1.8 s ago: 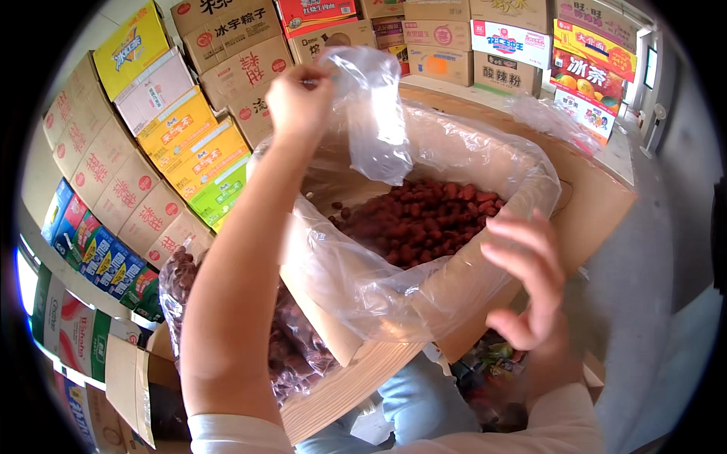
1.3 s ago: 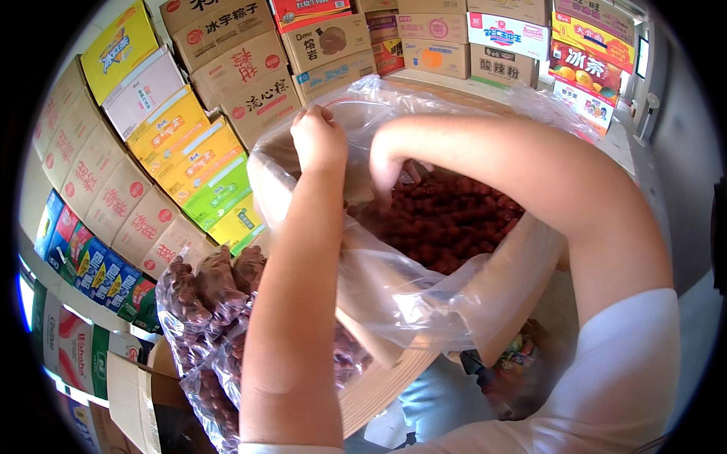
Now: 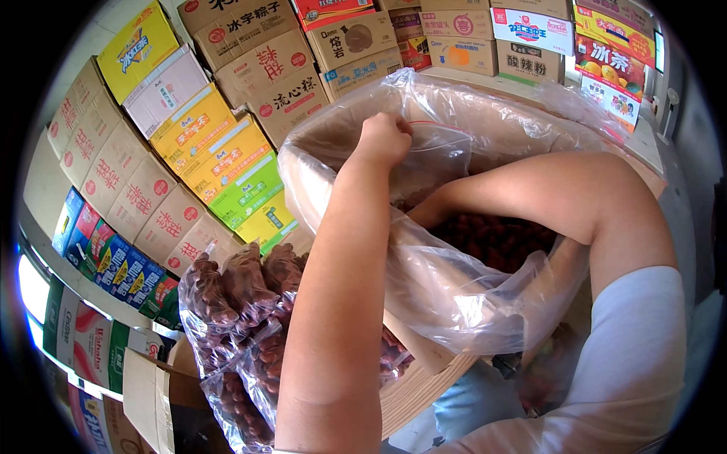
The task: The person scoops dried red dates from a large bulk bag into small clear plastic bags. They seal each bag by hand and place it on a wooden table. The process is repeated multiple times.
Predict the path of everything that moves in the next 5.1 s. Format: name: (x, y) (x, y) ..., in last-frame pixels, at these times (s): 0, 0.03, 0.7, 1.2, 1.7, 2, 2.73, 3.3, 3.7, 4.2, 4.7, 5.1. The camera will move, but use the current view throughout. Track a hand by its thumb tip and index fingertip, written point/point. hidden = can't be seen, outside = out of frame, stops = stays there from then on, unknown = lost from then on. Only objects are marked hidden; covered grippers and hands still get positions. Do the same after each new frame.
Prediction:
small clear plastic zip bag: (429, 161) (430, 161) (429, 161) (427, 164) (414, 168) (411, 169) (397, 177) (428, 172) (416, 181) stops
handful of dried red dates: hidden hidden hidden hidden hidden (459, 234) (446, 184) (436, 115) (424, 127) (418, 136) (417, 132) hidden
left hand: (401, 136)/(407, 133) (401, 136)/(407, 133) (404, 136)/(410, 134) (402, 140)/(409, 138) (391, 145)/(400, 140) (390, 144)/(399, 138) (391, 149)/(399, 144) (409, 162)/(413, 142) (420, 165)/(420, 138) (414, 164)/(417, 147) (401, 154)/(401, 141) (388, 151)/(402, 143)
right hand: (387, 228)/(405, 236) (387, 228)/(404, 236) (400, 231)/(419, 229) (418, 250)/(439, 242) (445, 265)/(418, 267) (463, 268)/(424, 273) (462, 213)/(437, 207) (408, 116)/(407, 113) (389, 130)/(401, 124) (381, 109)/(389, 117) (386, 84)/(382, 113) (384, 83)/(369, 116)

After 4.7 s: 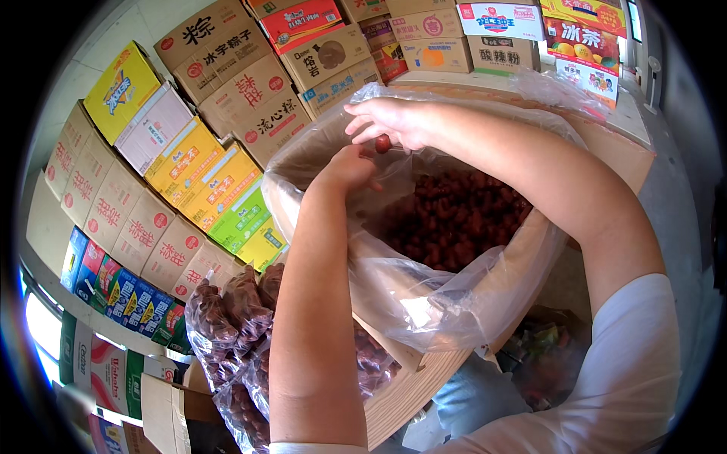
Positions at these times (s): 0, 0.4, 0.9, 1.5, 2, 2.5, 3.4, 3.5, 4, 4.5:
left hand: (372, 168)/(372, 155) (359, 166)/(373, 156) (358, 168)/(371, 162) (375, 158)/(385, 150) (376, 158)/(386, 152) (374, 159)/(383, 154) (379, 157)/(389, 147) (380, 155)/(389, 145) (377, 160)/(386, 150) (373, 159)/(378, 151)
right hand: (344, 106)/(348, 131) (341, 106)/(335, 137) (432, 202)/(438, 192) (433, 243)/(440, 206) (435, 249)/(452, 223) (434, 251)/(454, 225) (442, 264)/(424, 262) (440, 265)/(409, 269) (452, 275)/(417, 277) (450, 263)/(421, 266)

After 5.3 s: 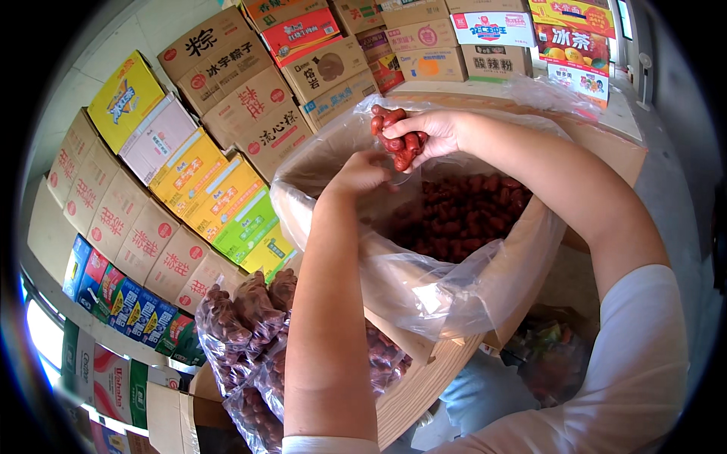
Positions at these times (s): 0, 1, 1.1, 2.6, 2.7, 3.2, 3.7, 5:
small clear plastic zip bag: (392, 202) (393, 201) (394, 201) (393, 187) (394, 187) (393, 188) (400, 188) (396, 203)
handful of dried red dates: hidden hidden hidden hidden hidden hidden (450, 250) (410, 166)
left hand: (389, 176)/(395, 161) (396, 177)/(401, 157) (395, 176)/(399, 157) (376, 160)/(378, 157) (376, 160)/(378, 156) (375, 160)/(380, 154) (379, 163)/(388, 153) (380, 174)/(389, 162)
right hand: (388, 132)/(377, 131) (376, 132)/(376, 124) (375, 128)/(375, 124) (425, 248)/(440, 221) (424, 252)/(441, 231) (415, 261)/(420, 257) (435, 281)/(427, 286) (402, 187)/(392, 181)

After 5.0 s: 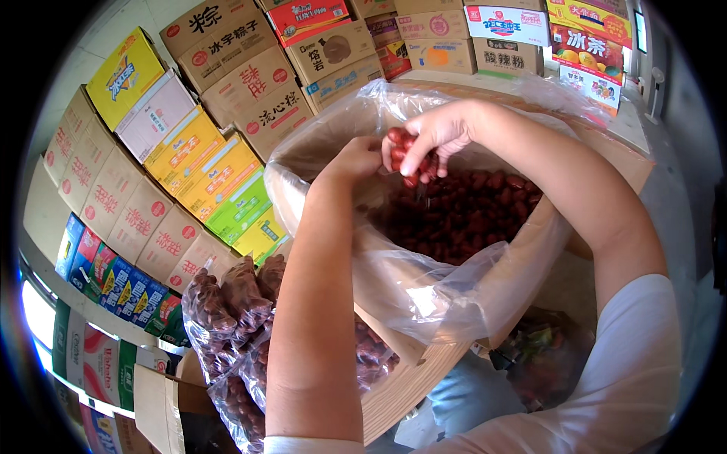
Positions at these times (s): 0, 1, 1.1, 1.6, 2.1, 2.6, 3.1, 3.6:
small clear plastic zip bag: (394, 193) (396, 183) (392, 183) (387, 174) (402, 172) (404, 174) (402, 175) (399, 183)
left hand: (379, 162)/(389, 151) (376, 159)/(378, 149) (373, 155)/(374, 150) (366, 148)/(369, 138) (379, 147)/(384, 137) (382, 151)/(389, 140) stops
right hand: (401, 178)/(391, 171) (390, 119)/(391, 122) (406, 142)/(407, 140) (457, 214)/(450, 177) (453, 224)/(457, 195) (435, 236)/(454, 217) (437, 247)/(453, 243) (443, 264)/(441, 269)

